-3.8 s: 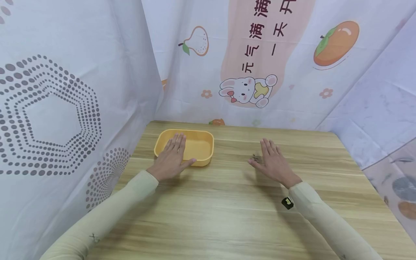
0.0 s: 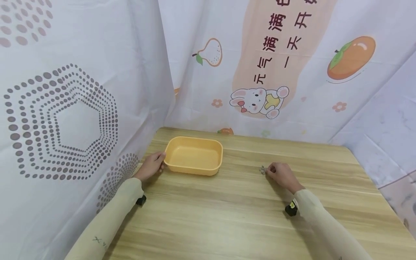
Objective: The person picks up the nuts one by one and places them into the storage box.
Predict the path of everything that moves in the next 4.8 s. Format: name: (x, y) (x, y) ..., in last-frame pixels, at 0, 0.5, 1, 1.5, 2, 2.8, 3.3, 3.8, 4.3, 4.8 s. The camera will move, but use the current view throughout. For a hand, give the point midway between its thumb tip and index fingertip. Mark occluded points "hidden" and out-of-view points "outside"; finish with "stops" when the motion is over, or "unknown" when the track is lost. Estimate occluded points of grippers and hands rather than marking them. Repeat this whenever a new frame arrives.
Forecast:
small metal nut: (267, 170) (267, 169) (265, 166) (262, 165) (258, 164) (253, 162) (250, 161) (245, 159) (240, 158) (235, 158)
right hand: (267, 173) (267, 171) (266, 168) (262, 167) (257, 166) (253, 164) (249, 163) (244, 161) (239, 161) (234, 160)

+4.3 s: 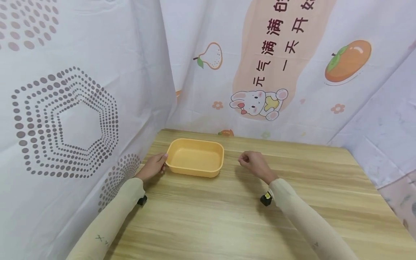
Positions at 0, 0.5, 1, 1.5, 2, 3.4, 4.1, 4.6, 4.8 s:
small metal nut: (239, 160) (234, 160) (229, 159) (225, 160) (222, 160) (220, 162) hidden hidden hidden
right hand: (238, 162) (233, 161) (228, 161) (224, 161) (220, 162) (219, 164) (221, 163) (227, 163) (230, 164)

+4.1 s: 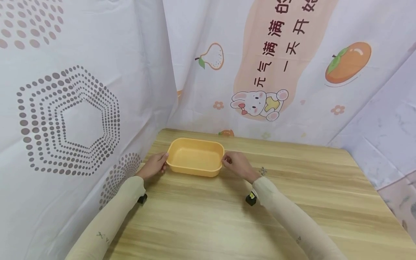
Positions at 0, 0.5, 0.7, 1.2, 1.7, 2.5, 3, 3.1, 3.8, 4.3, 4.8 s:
right hand: (221, 163) (227, 163) (230, 164) (239, 165) (253, 168) (269, 171) (268, 172) stops

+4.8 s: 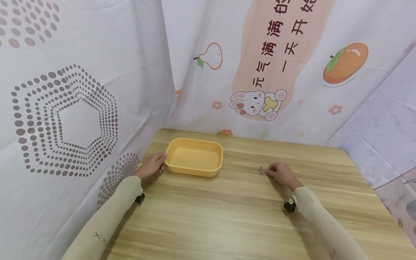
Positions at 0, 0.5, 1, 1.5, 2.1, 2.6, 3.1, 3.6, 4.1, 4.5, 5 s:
small metal nut: (266, 171) (266, 171) (267, 171) (266, 170) (264, 168) (261, 166) (259, 166) (256, 165) (253, 164) (250, 164) (248, 164)
right hand: (265, 174) (266, 174) (267, 173) (266, 171) (264, 169) (262, 168) (260, 167) (256, 167) (253, 166) (250, 166) (247, 166)

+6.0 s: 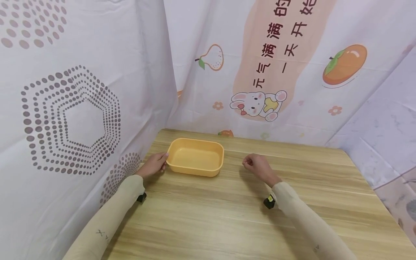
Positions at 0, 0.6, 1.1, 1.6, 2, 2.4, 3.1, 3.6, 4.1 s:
small metal nut: (244, 163) (240, 163) (237, 163) (232, 163) (227, 164) (224, 164) (219, 165) (218, 165) (192, 161)
right hand: (243, 165) (240, 165) (237, 165) (231, 165) (225, 166) (221, 167) stops

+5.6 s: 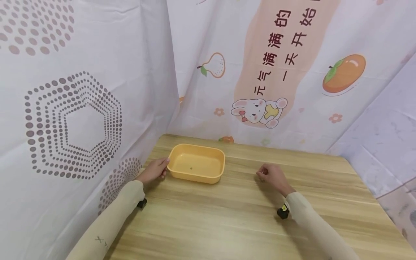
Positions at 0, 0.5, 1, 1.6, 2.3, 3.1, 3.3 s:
right hand: (258, 176) (265, 179) (269, 181) (264, 183) stops

